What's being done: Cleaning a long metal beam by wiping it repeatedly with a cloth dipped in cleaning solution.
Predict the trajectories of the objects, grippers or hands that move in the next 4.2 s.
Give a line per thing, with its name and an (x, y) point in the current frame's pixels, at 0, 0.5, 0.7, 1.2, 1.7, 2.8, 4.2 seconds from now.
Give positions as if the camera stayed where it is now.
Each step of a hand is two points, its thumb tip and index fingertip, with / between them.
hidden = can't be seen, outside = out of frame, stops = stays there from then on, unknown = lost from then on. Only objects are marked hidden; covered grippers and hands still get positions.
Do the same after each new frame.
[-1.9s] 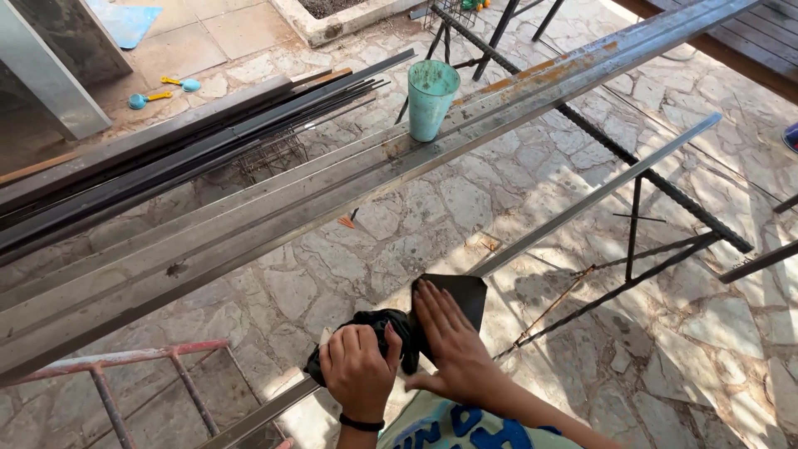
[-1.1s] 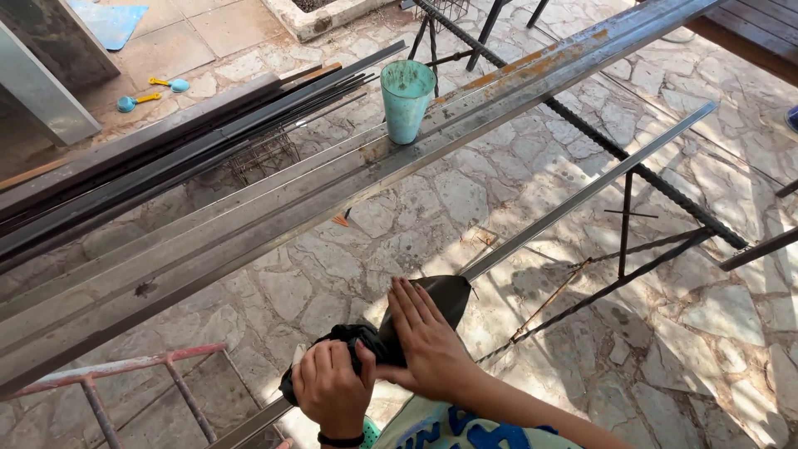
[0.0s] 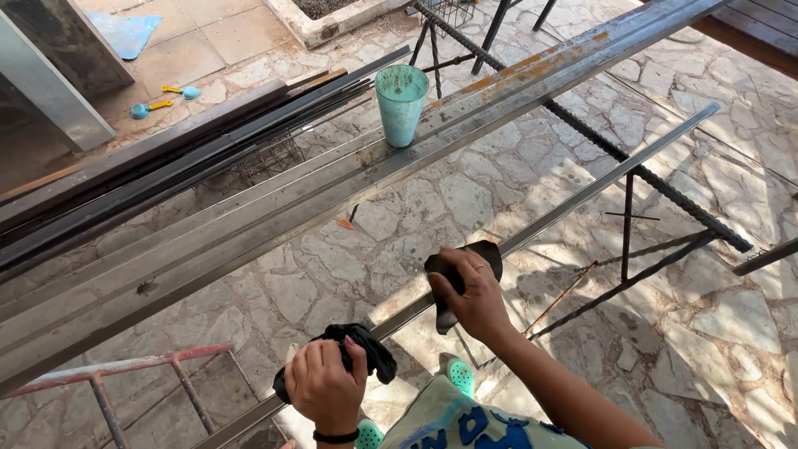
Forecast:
dark sandpaper sheet: (463, 279) (450, 277) (472, 272) (484, 254) (469, 254) (489, 260) (532, 221)
right hand: (434, 277)/(440, 252) (374, 271)/(398, 243) (414, 264)/(430, 239) (424, 234)/(439, 221) (395, 233)/(413, 220) (421, 261)/(434, 236) (473, 186)/(486, 188)

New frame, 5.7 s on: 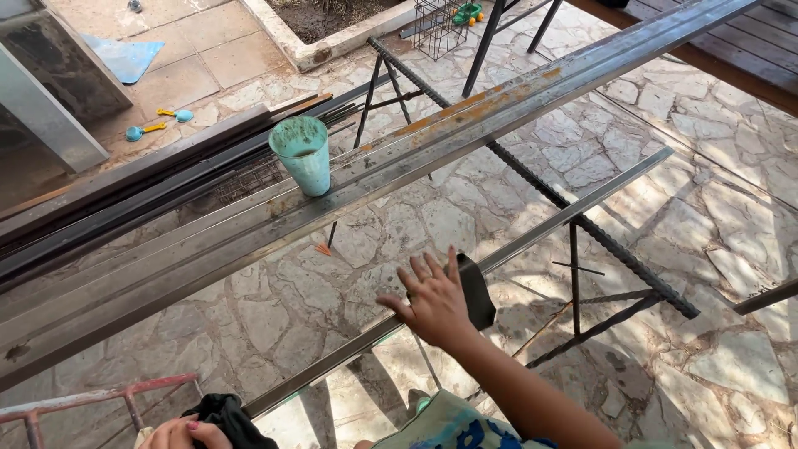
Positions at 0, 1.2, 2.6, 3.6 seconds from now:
dark sandpaper sheet: (459, 292) (339, 354) (311, 401) (324, 376)
black cloth: (222, 423) (207, 430) (205, 436) (203, 438)
left hand: (184, 423)/(198, 425) (182, 420)/(191, 424) (200, 426)/(196, 434) (184, 429)/(191, 440)
right hand: (378, 300)/(395, 269) (284, 431)/(282, 378) outside/(300, 364) (265, 446)/(297, 342)

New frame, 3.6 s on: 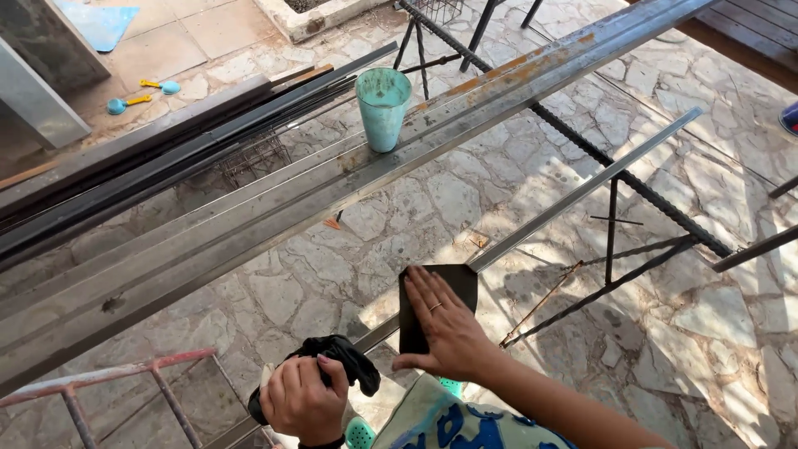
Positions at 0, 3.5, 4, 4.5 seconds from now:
dark sandpaper sheet: (436, 304) (473, 264) (416, 310) (417, 306)
right hand: (391, 367)/(405, 277) (439, 305)/(434, 246) (367, 343)/(384, 276) (371, 349)/(391, 279)

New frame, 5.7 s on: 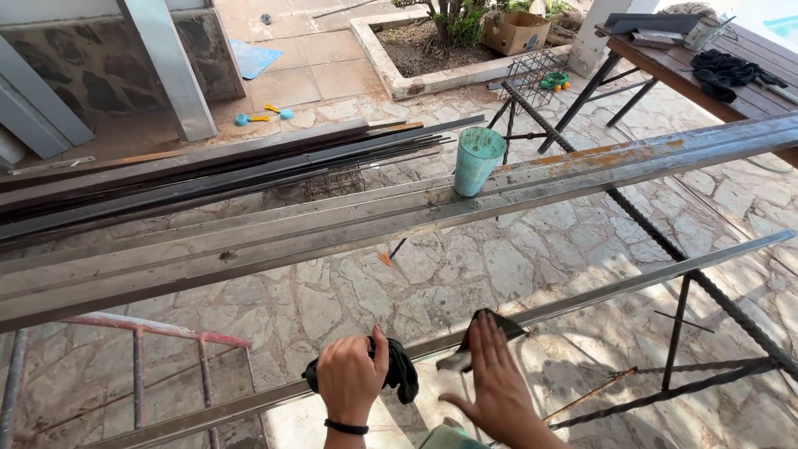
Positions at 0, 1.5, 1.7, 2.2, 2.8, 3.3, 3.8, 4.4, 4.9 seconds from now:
dark sandpaper sheet: (484, 338) (496, 316) (464, 351) (502, 327) (484, 344) (531, 316) (532, 306) (486, 339) (472, 324)
right hand: (432, 395)/(467, 322) (442, 375)/(467, 302) (422, 409)/(436, 319) (451, 366)/(471, 301) (445, 381)/(469, 311) (489, 359)/(517, 299) (485, 335)/(521, 287) (447, 383)/(480, 315) (420, 380)/(451, 309)

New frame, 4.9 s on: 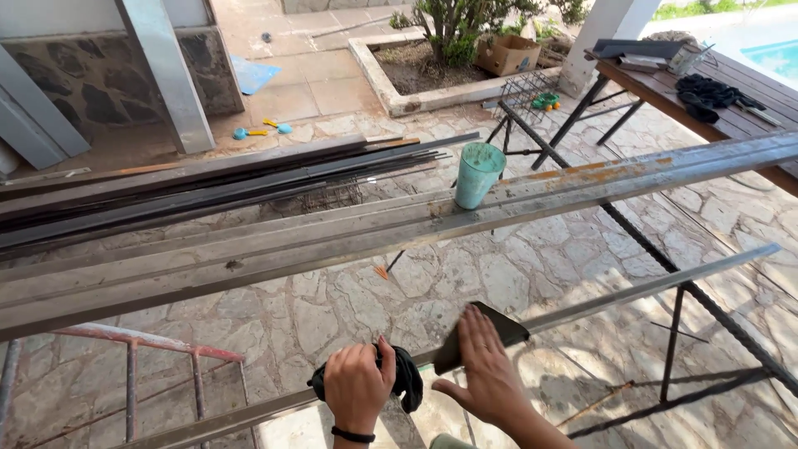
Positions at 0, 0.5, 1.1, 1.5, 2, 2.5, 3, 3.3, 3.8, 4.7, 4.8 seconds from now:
dark sandpaper sheet: (480, 335) (455, 364) (457, 350) (453, 355) (464, 355) (454, 352) (460, 359) (469, 359) (503, 340) (542, 336) (610, 310)
right hand: (429, 392)/(459, 321) (414, 437)/(418, 345) (440, 381)/(420, 351) (435, 379)/(431, 356) (426, 413)/(432, 333) (406, 403)/(429, 321) (414, 421)/(442, 334) (420, 402)/(449, 323) (447, 378)/(479, 316) (496, 377)/(522, 315) (566, 334)/(592, 293)

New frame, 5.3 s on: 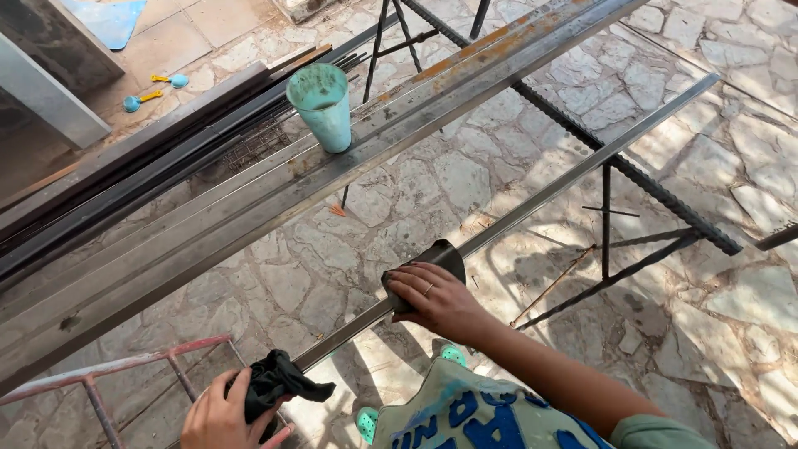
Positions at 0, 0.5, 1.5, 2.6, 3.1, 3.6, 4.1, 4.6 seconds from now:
dark sandpaper sheet: (425, 274) (658, 236) (687, 296) (479, 341) (392, 270) (316, 55) (325, 64) hidden
black cloth: (277, 384) (445, 268) (480, 232) (229, 406) (234, 405) (238, 401) (238, 400) (223, 413)
left hand: (284, 396)/(248, 372) (453, 288)/(423, 260) (459, 249)/(466, 220) (219, 439)/(186, 403) (233, 434)/(185, 410) (220, 417)/(198, 398) (207, 407)/(197, 399) (217, 429)/(188, 405)
right hand: (394, 319)/(390, 282) (662, 223)/(661, 205) (739, 285)/(707, 290) (547, 335)/(506, 313) (396, 305)/(412, 200) (341, 74)/outside (340, 63)/(319, 69) (350, 104)/(346, 105)

